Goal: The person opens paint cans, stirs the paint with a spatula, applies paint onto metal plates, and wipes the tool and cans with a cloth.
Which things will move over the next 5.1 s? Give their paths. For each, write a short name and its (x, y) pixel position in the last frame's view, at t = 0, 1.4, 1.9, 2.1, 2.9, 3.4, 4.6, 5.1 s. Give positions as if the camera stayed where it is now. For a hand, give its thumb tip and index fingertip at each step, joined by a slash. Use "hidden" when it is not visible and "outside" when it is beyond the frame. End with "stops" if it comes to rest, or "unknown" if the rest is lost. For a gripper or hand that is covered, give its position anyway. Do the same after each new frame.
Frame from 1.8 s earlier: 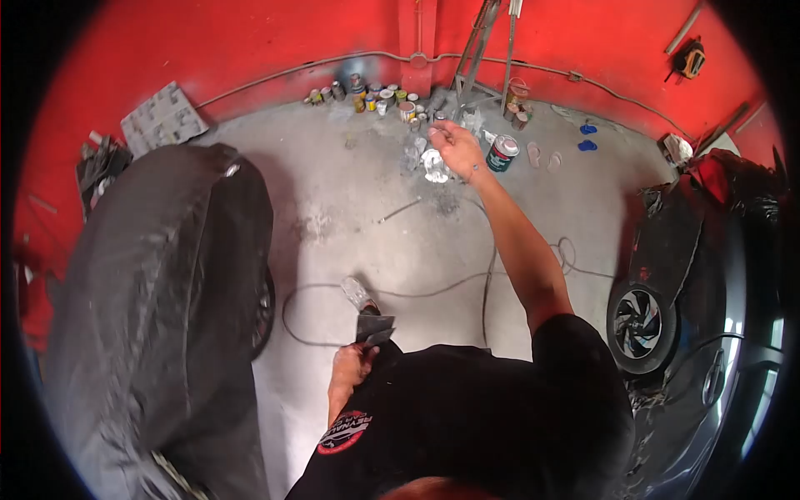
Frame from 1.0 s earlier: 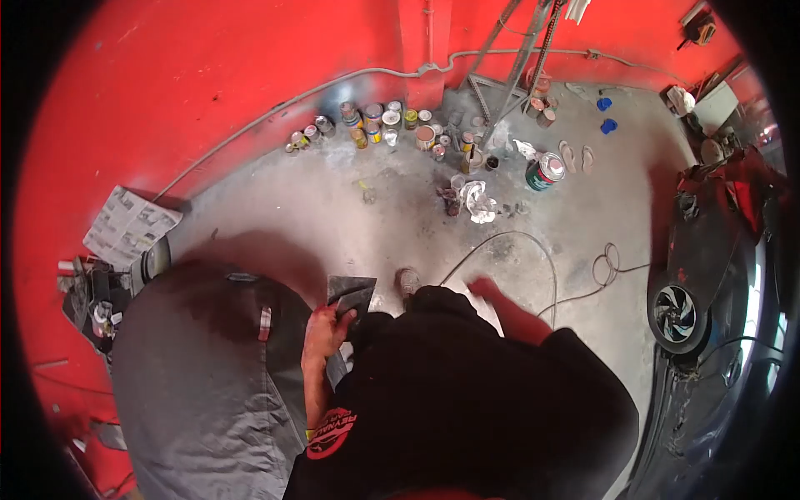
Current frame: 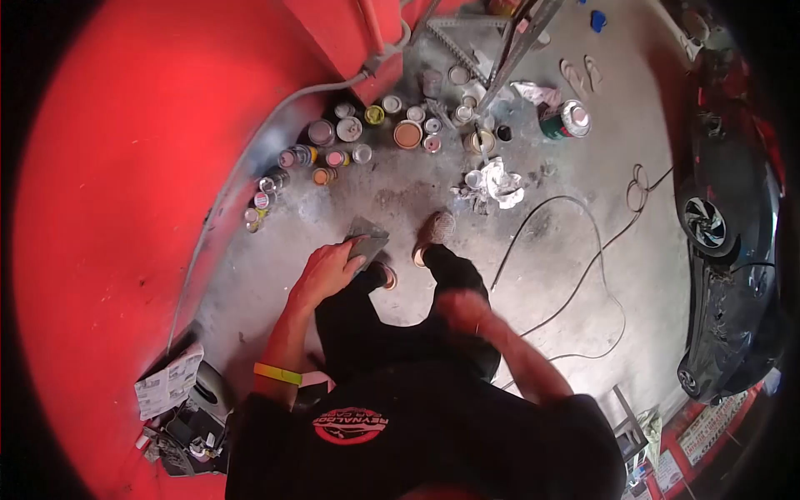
flat metal plates: (368, 241) (398, 179) (405, 174) (404, 173) (400, 175) (401, 176) (400, 174) (398, 188)
small ribbed tin of dark red paint: (431, 144) (431, 144) (431, 144) (431, 144) (431, 144) (431, 145) (436, 176) (437, 176)
round tin lid with two dark spots: (431, 142) (431, 142) (431, 142) (431, 142) (431, 142) (431, 144) (437, 175) (437, 175)
left hand: (360, 263)/(362, 241) (392, 186)/(395, 180) (400, 181)/(404, 172) (399, 180)/(403, 172) (395, 180)/(399, 174) (394, 184)/(398, 176) (395, 179)/(398, 172) (399, 189)/(408, 171)
right hand: (448, 316)/(446, 316) (454, 145)/(451, 137) (478, 239)/(477, 219) (507, 256)/(519, 243) (469, 188)/(481, 181) (426, 158)/(443, 140) (441, 184)/(448, 167) (432, 183)/(448, 169)

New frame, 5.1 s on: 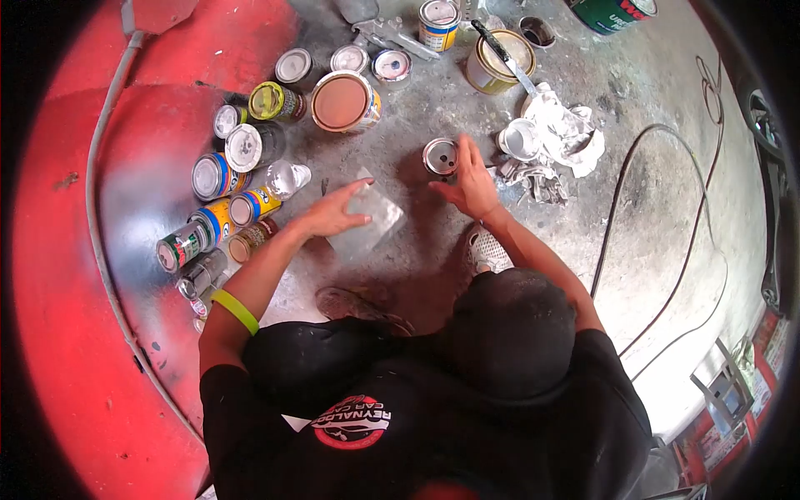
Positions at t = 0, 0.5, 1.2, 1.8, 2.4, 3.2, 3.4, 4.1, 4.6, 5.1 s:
flat metal plates: (369, 217) (335, 123) (352, 76) (392, 112) (289, 67) (362, 117) (362, 119) (353, 162) (349, 163) hidden
small ribbed tin of dark red paint: (441, 157) (424, 137) (380, 149) (399, 175) (345, 131) (386, 172) (386, 173) (410, 185) (402, 175) (404, 173)
round tin lid with two dark spots: (441, 155) (432, 103) (380, 146) (403, 177) (448, 119) (504, 87) (492, 101) (409, 186) (406, 171) (409, 167)
left hand: (372, 218)/(374, 172) (333, 142)/(340, 114) (394, 191)/(356, 110) (397, 208)/(383, 137) (357, 161)/(305, 98) (392, 203)/(367, 144) (400, 206)/(372, 145) (403, 212)/(380, 150) (408, 215)/(376, 154) (408, 223)/(376, 151)
right hand: (436, 177)/(458, 135) (450, 166)/(418, 87) (392, 200)/(379, 103) (417, 172)/(404, 154) (481, 114)/(493, 99) (530, 90)/(533, 84) (530, 96)/(530, 91) (424, 177)/(435, 159) (386, 236)/(388, 180) (393, 221)/(380, 176)

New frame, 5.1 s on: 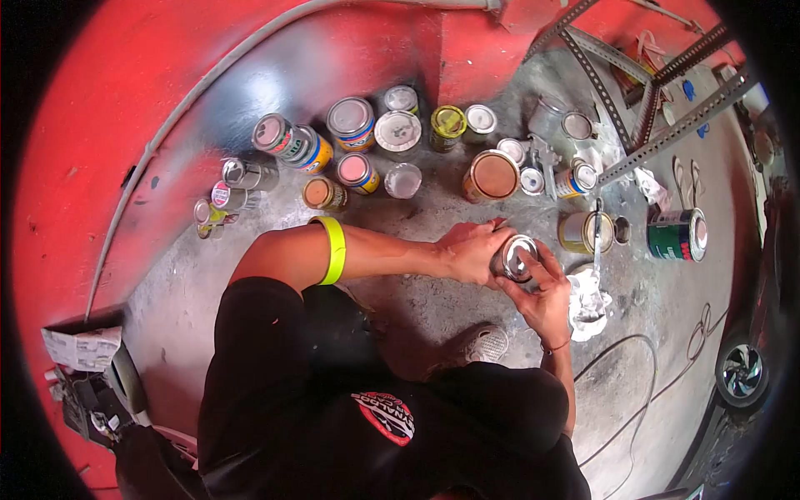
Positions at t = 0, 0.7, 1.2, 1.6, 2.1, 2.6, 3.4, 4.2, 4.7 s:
flat metal plates: hidden hidden (415, 332) (425, 340) (435, 349) (447, 350) (425, 341) (430, 339) (402, 321)
small ribbed tin of dark red paint: (516, 259) (510, 233) (432, 161) (437, 171) stops
round tin lid with two dark spots: (521, 257) (512, 232) (431, 159) (437, 169) stops
large yellow can with brown lid: (491, 176) (491, 176) (491, 176) (491, 176) (486, 181) (485, 179) (466, 213) (447, 215) (451, 216)
left hand: (501, 290)/(515, 233) (385, 305)/(380, 294) (365, 344)/(374, 334) (378, 343)/(371, 340) (388, 353)/(379, 347) (410, 355)/(398, 343) (398, 351)/(398, 347) (399, 339)/(394, 336) (369, 325)/(370, 322)
right hand: (503, 282)/(521, 251) (506, 254)/(514, 220) (432, 181)/(429, 154) (438, 183)/(441, 162) (477, 194)/(488, 150) (477, 198)/(486, 154) (442, 232)/(440, 198) (436, 220)/(451, 178) (472, 135)/(488, 102)

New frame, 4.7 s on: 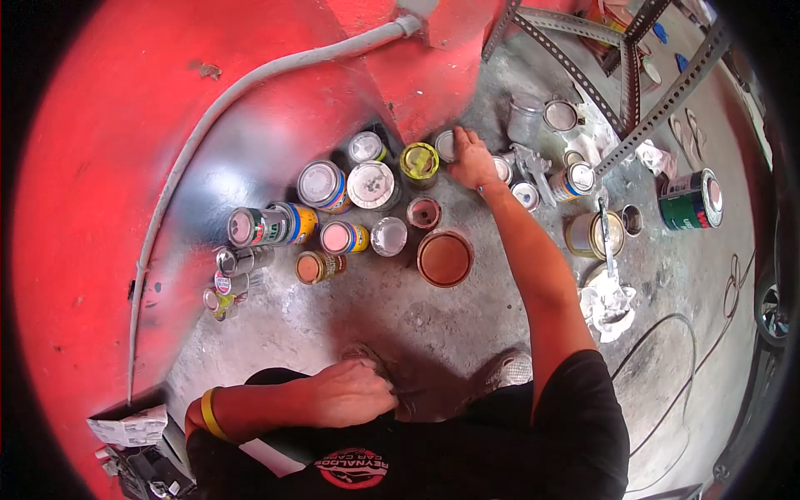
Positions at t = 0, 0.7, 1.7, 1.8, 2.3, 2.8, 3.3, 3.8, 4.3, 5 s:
flat metal plates: (406, 396) (374, 205) (380, 210) (375, 221) (362, 223) (347, 226) (331, 229) (342, 352) (336, 349) (336, 349)
small metal tin with white lid: (449, 146) (432, 243) (395, 259) (399, 262) (411, 270) (425, 281) (457, 237) (461, 193) (460, 198) (463, 203)
small shiny tin of black paint: (236, 260) (236, 260) (236, 260) (236, 260) (236, 260) (236, 260) (236, 260) (236, 260) (236, 260) (214, 291)
round paint-stained tin lid: (225, 259) (225, 259) (225, 259) (225, 259) (225, 259) (225, 259) (225, 259) (225, 259) (225, 259) (193, 300)
left hand: (374, 408)/(376, 402) (444, 304)/(375, 198) (413, 290)/(374, 226) (414, 294)/(374, 231) (414, 313)/(396, 247) (419, 316)/(405, 251) (343, 274)/(344, 247) (344, 363)/(313, 357) (260, 291)/(231, 294) (218, 315)/(188, 285)
right hand: (449, 166)/(456, 123) (450, 287)/(462, 254) (424, 284)/(415, 272) (427, 285)/(415, 273) (438, 289)/(431, 283) (430, 304)/(425, 277) (467, 264)/(454, 198) (457, 204)/(454, 166) (445, 206)/(457, 177) (488, 223)/(487, 195)

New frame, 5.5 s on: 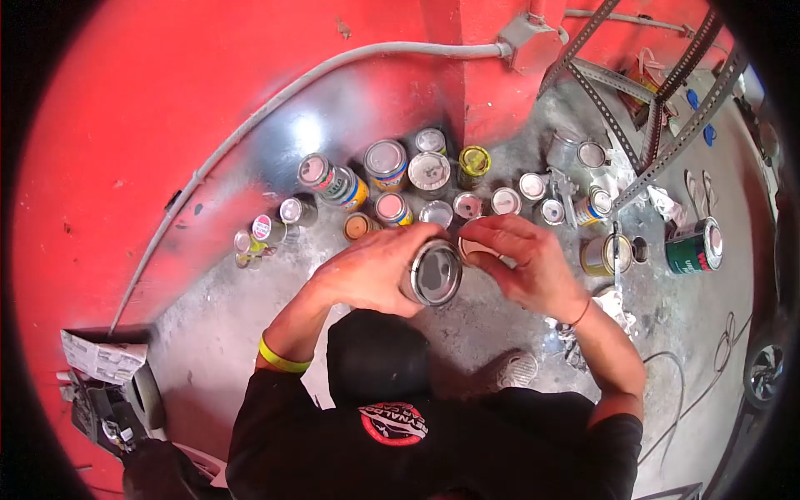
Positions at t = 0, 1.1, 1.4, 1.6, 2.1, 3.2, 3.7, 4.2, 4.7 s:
small shiny tin of black paint: (431, 272) (386, 234) (391, 242) (382, 236) (381, 231) (433, 249) (446, 254) (507, 301) (509, 298)
round paint-stained tin lid: (436, 272) (432, 230) (451, 239) (444, 228) (443, 228) (429, 248) (473, 283) (495, 301) (500, 296)
left hand: (422, 302)/(442, 241) (415, 268)/(378, 196) (419, 264)/(378, 202) (411, 251)/(367, 199) (406, 244)/(371, 195) (437, 284)/(416, 211) (417, 284)/(398, 197) (242, 267)/(238, 265) (245, 288)/(234, 284)
right hand: (478, 261)/(466, 232) (538, 205)/(532, 191) (484, 222)/(455, 231) (497, 196)/(459, 214) (475, 222)/(458, 223) (428, 298)/(424, 246) (411, 294)/(426, 252) (493, 320)/(491, 297) (506, 313)/(509, 296)

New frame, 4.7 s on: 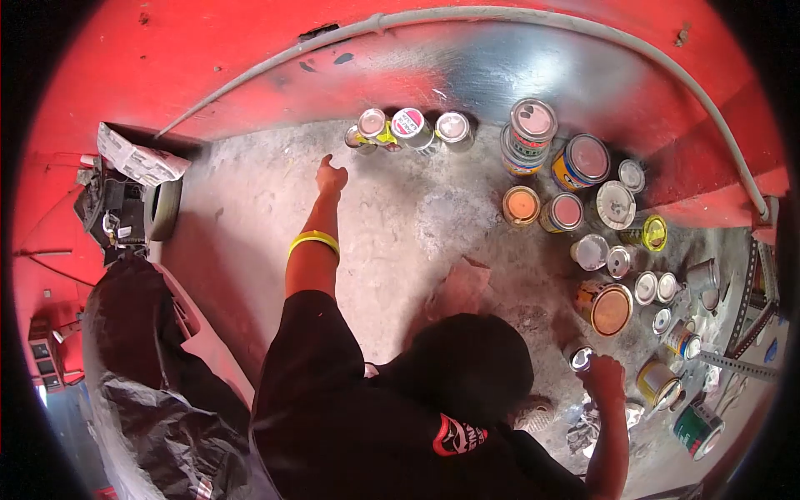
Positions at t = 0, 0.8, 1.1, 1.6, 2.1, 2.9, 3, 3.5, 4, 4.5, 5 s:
small black-stained ribbed tin: (358, 137) (358, 137) (355, 143) (410, 190) (458, 216) (527, 162) (632, 195) (725, 388) (737, 424) hidden (713, 468)
left hand: (340, 169)/(329, 157) (345, 172)/(321, 161) (372, 146)/(347, 143) (401, 212)/(394, 164) (430, 212)/(432, 164) (480, 141)/(511, 104) (560, 149)/(590, 111) (708, 314)/(719, 288) (734, 385)/(748, 348) (711, 398)/(753, 323) (672, 419)/(724, 372)
right hand: (578, 380)/(589, 367) (561, 368)/(571, 357) (558, 368)/(569, 356) (557, 359)/(566, 343) (563, 376)/(573, 361) (572, 359)/(583, 343) (592, 359)/(604, 338) (683, 358)/(703, 312) (718, 396)/(733, 361) (699, 408)/(714, 398) (701, 417)/(724, 405)

